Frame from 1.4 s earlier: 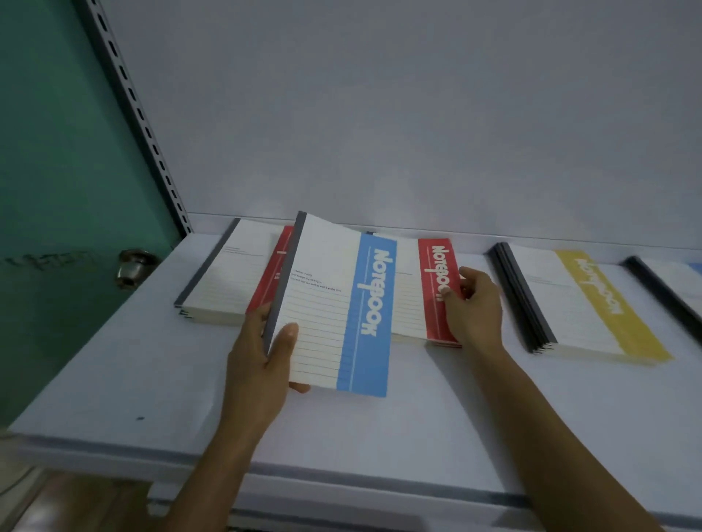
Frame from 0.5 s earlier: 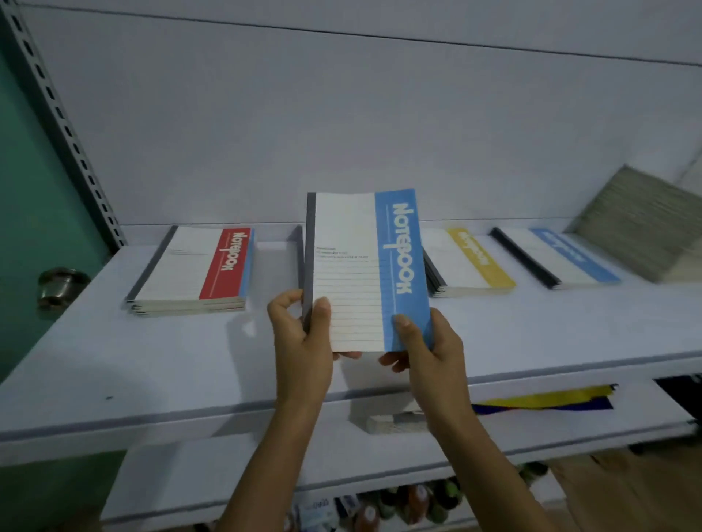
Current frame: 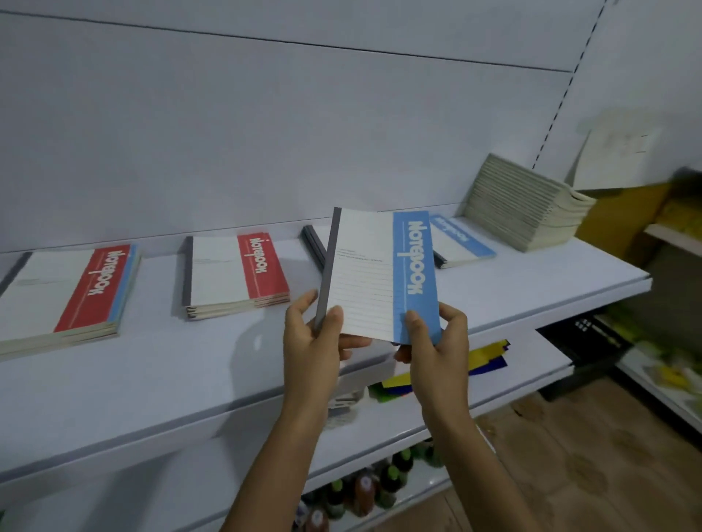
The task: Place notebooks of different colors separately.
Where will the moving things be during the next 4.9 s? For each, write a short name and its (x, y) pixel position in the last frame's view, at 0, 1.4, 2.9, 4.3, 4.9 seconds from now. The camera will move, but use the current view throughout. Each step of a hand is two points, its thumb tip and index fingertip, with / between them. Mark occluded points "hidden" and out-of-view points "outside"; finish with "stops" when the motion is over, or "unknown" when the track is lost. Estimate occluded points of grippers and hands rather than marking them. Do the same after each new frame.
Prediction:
white notebook with blue stripe: (381, 275) (443, 241) (426, 234) stops
white notebook with red stripe: (60, 292) (60, 292) (60, 292) (12, 300) outside
left hand: (334, 306)/(320, 286) (449, 262)/(425, 243) (216, 402)/(179, 368) outside outside
right hand: (412, 307)/(427, 305) (471, 259)/(480, 235) (264, 372)/(260, 338) (8, 313)/(34, 283) (8, 305)/(57, 284)

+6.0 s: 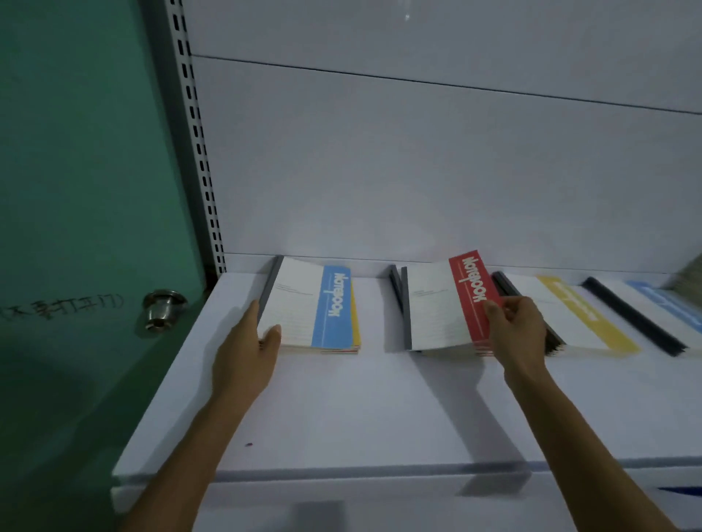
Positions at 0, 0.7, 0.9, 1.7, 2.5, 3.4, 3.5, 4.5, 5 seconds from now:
white notebook with blue stripe: (308, 304) (335, 304) (332, 305) (263, 333) (524, 417) outside outside (694, 315) (676, 317)
left hand: (275, 326)/(254, 299) (268, 330)/(252, 316) (273, 327)/(253, 321) (220, 319)/(222, 322) (429, 463)/(438, 466) outside outside outside/(630, 310) (700, 351)/(650, 318)
right hand: (488, 296)/(494, 301) (444, 325)/(450, 317) (447, 322)/(453, 316) (362, 369)/(358, 373) (561, 503)/(563, 476) outside outside outside outside

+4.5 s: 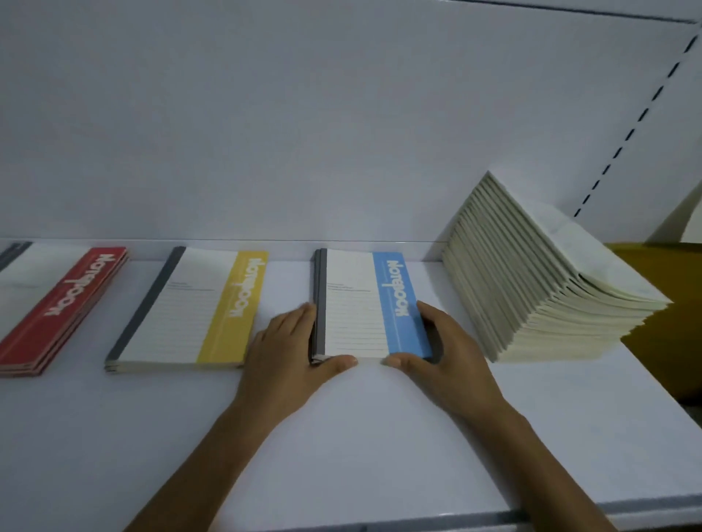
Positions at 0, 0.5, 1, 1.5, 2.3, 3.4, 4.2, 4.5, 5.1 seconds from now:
left hand: (352, 358)/(310, 298) (354, 356)/(323, 308) (326, 382)/(292, 319) outside outside outside outside outside outside
right hand: (385, 359)/(409, 303) (382, 356)/(408, 308) (360, 372)/(378, 310) outside outside outside outside outside outside

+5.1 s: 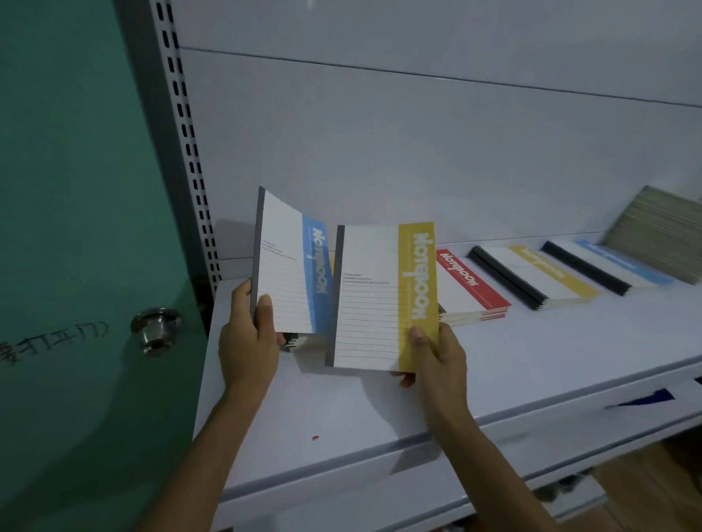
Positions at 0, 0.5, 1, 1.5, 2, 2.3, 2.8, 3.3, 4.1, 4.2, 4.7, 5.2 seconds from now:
white notebook with yellow stripe: (385, 297) (564, 336) outside (656, 338) (551, 264) (537, 270) (529, 274) stops
white notebook with blue stripe: (294, 267) (452, 303) (580, 346) (532, 294) (483, 258) (489, 261) (503, 252) (600, 260) stops
left hand: (264, 296)/(258, 279) (440, 347)/(439, 318) (606, 396)/(610, 368) (552, 326)/(542, 305) (496, 268)/(483, 255) (502, 274)/(492, 259) (515, 265)/(511, 253) (654, 273)/(609, 255) (636, 282)/(596, 263) (637, 283)/(598, 265) (622, 292)/(600, 271) (563, 302)/(534, 283)
right hand: (416, 325)/(414, 323) (613, 385)/(601, 388) outside outside/(699, 375) (588, 267)/(580, 260) (573, 275)/(575, 280) (584, 247)/(572, 250) (651, 268)/(662, 252) (653, 278)/(634, 264) (644, 287)/(633, 264) (638, 275)/(624, 257) (591, 295)/(583, 290)

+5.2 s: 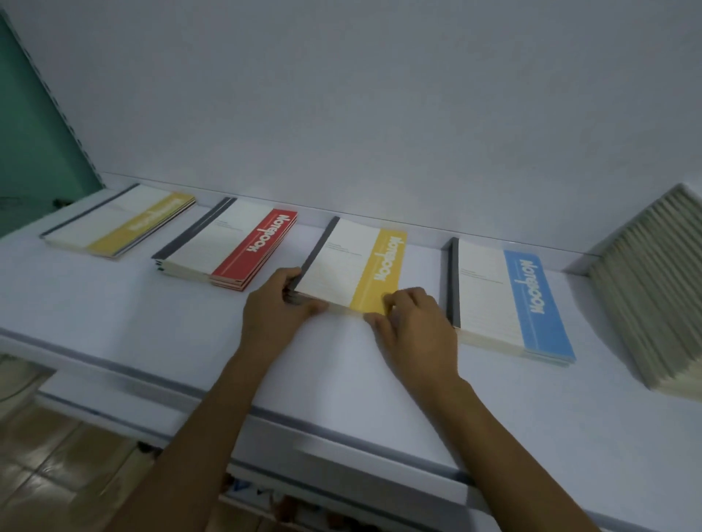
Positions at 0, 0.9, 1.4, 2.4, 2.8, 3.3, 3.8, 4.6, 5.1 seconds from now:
white notebook with yellow stripe: (118, 218) (118, 218) (118, 218) (111, 254) (71, 276) (60, 305) (125, 382) (335, 232) (362, 266)
white notebook with red stripe: hidden hidden hidden (106, 200) (93, 212) outside (73, 288) (229, 226) (236, 240)
left hand: (327, 306)/(307, 270) (74, 398)/(80, 342) outside (94, 212)/(103, 197) (80, 225)/(84, 199) outside (43, 297)/(40, 250) (195, 229)/(193, 197) (202, 232)/(209, 226)
right hand: (370, 312)/(386, 306) (162, 412)/(198, 370) (15, 308)/(52, 280) (91, 261)/(142, 246) (63, 287)/(86, 274) (53, 329)/(64, 309) (124, 427)/(141, 408) (351, 242)/(368, 221) (383, 277)/(405, 260)

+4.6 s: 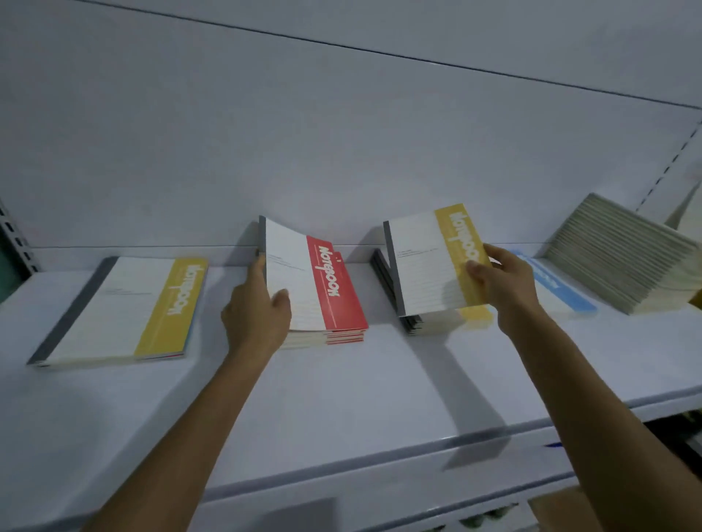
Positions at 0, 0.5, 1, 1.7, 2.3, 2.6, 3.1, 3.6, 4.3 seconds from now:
white notebook with yellow stripe: (437, 261) (427, 286) (433, 286) (423, 285) stops
white notebook with red stripe: (309, 279) (309, 293) stops
white notebook with yellow stripe: (126, 308) (126, 308) (126, 308) (126, 308) (126, 308) (142, 312) (159, 312) (191, 294) (150, 302)
white notebook with red stripe: hidden hidden hidden hidden hidden hidden hidden (109, 327) (86, 370)
left hand: (278, 290)/(260, 256) (284, 292)/(274, 285) (357, 336)/(331, 313) (363, 334)/(342, 305) (112, 372)/(90, 326) (109, 366)/(98, 364) (97, 343)/(89, 318) (82, 336)/(35, 307) (39, 339)/(27, 308)
right hand: (469, 266)/(471, 246) (460, 290)/(465, 273) (457, 294)/(456, 284) (440, 312)/(435, 292) (153, 336)/(156, 310) (146, 329)/(175, 303) (164, 328)/(207, 320) (220, 306)/(232, 304) (187, 312)/(190, 311)

